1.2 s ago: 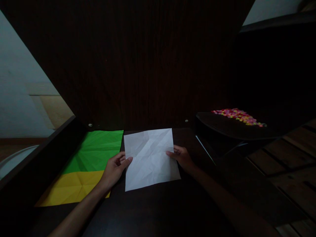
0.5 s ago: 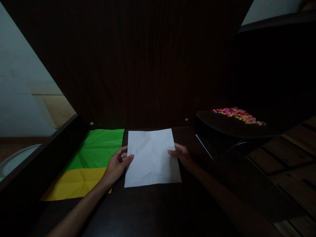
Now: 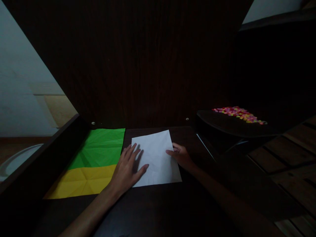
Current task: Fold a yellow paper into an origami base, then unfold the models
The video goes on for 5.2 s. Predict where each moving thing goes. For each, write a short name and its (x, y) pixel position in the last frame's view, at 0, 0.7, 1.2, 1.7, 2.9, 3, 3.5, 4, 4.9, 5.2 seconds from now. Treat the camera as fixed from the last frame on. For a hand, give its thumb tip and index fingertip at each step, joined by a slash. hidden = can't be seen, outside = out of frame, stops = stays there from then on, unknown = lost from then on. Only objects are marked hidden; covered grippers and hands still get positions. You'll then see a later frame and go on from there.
white paper sheet: (153, 159) (152, 159) (155, 165) (155, 169) (153, 161) (153, 161) (149, 156) stops
left hand: (145, 165)/(142, 150) (149, 171)/(146, 157) (148, 173)/(149, 159) (150, 174)/(150, 165) (154, 187)/(161, 179) (155, 189)/(161, 180) (151, 180)/(151, 163) (148, 175)/(150, 157) (148, 186)/(151, 161) (148, 186)/(152, 162)
right hand: (166, 151)/(165, 148) (168, 158)/(161, 148) (171, 157)/(158, 152) (171, 161)/(155, 158) (157, 167)/(152, 155) (158, 166)/(152, 155) (158, 166)/(153, 157) (156, 177)/(149, 168) (163, 159)/(158, 148) (163, 160)/(158, 150)

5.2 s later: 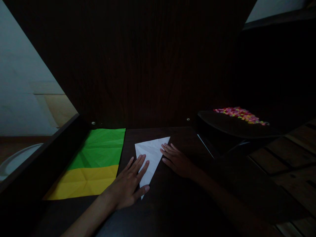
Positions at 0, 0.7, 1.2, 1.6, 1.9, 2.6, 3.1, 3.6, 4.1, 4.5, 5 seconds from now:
left hand: (148, 188)/(152, 163) (149, 190)/(156, 167) (149, 197)/(155, 169) (149, 203)/(155, 171) (148, 208)/(156, 172) (145, 201)/(155, 172) (143, 217)/(154, 172) (146, 211)/(154, 169) (148, 178)/(152, 161) (148, 177)/(147, 162) (150, 183)/(154, 171)
right hand: (163, 161)/(158, 150) (156, 170)/(153, 154) (159, 161)/(159, 144) (161, 159)/(163, 141) (165, 155)/(168, 139) (169, 150)/(173, 137) (170, 149)/(174, 137) (171, 148)/(175, 136) (160, 165)/(155, 153) (160, 163)/(156, 153) (162, 157)/(163, 147)

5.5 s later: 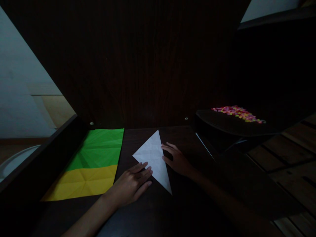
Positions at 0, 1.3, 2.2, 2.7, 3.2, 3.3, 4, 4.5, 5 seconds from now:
white paper sheet: (154, 159) (156, 160) (160, 173) (161, 173) (160, 172) (159, 172) (157, 167) (155, 166) (151, 167)
left hand: (149, 183)/(156, 172) (145, 172)/(150, 159) (140, 167)/(147, 165) (132, 174)/(150, 165) (146, 175)/(148, 162) (146, 175)/(148, 161) (149, 180)/(154, 164) (149, 179)/(152, 161) (147, 172)/(143, 155)
right hand: (163, 157)/(160, 147) (163, 157)/(164, 144) (164, 159)/(161, 160) (166, 160)/(157, 162) (163, 166)/(155, 163) (161, 168)/(155, 162) (161, 161)/(156, 154) (162, 166)/(154, 155) (158, 192)/(152, 159)

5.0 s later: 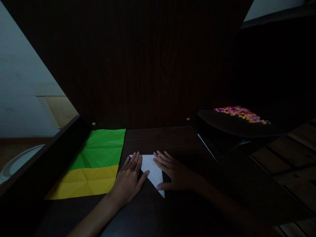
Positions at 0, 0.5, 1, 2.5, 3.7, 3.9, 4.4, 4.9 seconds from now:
white paper sheet: (152, 169) (152, 169) (152, 169) (150, 174) (152, 159) (152, 159) (156, 162) (162, 177)
left hand: (148, 173)/(144, 156) (150, 177)/(144, 155) (150, 178)/(144, 154) (152, 192)/(157, 166) (154, 172)/(155, 175) (154, 174)/(155, 176) (154, 175)/(154, 186) (157, 190)/(155, 202)
right hand: (159, 193)/(153, 160) (164, 203)/(153, 160) (162, 179)/(154, 167) (162, 166)/(159, 163) (162, 162)/(165, 153) (161, 163)/(163, 154) (159, 166)/(159, 172) (167, 154)/(167, 165)

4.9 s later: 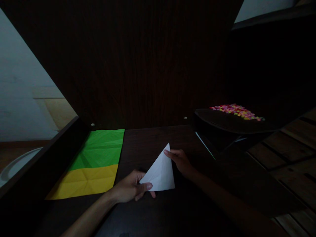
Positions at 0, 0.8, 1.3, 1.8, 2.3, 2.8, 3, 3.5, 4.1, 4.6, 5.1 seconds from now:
white paper sheet: (160, 173) (161, 175) (153, 155) (154, 153) (153, 155) (150, 161) (149, 162) (149, 163) (150, 163) (148, 171) (148, 172)
left hand: (155, 186)/(154, 197) (152, 185)/(151, 196) (151, 171)/(153, 170) (152, 174)/(155, 170) (150, 176)/(153, 168) (148, 170)/(152, 165) (147, 167)/(152, 167) (151, 170)/(151, 172) (152, 173)/(154, 171) (154, 177)/(156, 181) (156, 178)/(157, 183)
right hand: (164, 151)/(165, 161) (171, 145)/(168, 149) (159, 159)/(160, 161) (162, 155)/(162, 156) (163, 155)/(160, 155) (162, 157)/(156, 153) (163, 159)/(155, 158) (163, 161)/(155, 161) (159, 164)/(157, 162) (157, 169)/(155, 176) (156, 172)/(159, 179)

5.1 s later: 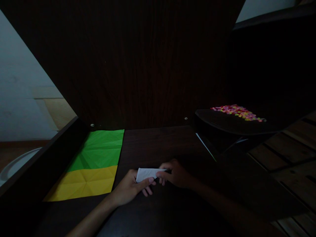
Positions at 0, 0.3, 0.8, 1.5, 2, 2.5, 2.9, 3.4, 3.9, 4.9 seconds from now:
white paper sheet: (148, 174) (146, 177) (146, 182) (147, 180) (148, 179) (156, 183) (160, 186) (158, 178) (156, 176) (146, 164)
left hand: (155, 180)/(157, 185) (156, 182)/(158, 184) (148, 168)/(160, 184) (146, 165)/(154, 163) (147, 166)/(154, 168) (153, 177)/(154, 195) (154, 178)/(156, 190) (153, 175)/(154, 183) (153, 176)/(155, 179) (148, 169)/(150, 168)
right hand: (155, 174)/(159, 181) (154, 180)/(159, 184) (155, 171)/(161, 183) (155, 173)/(161, 183) (156, 170)/(162, 179) (161, 157)/(166, 170) (161, 159)/(167, 173) (156, 169)/(158, 177) (154, 173)/(153, 175) (157, 166)/(155, 173)

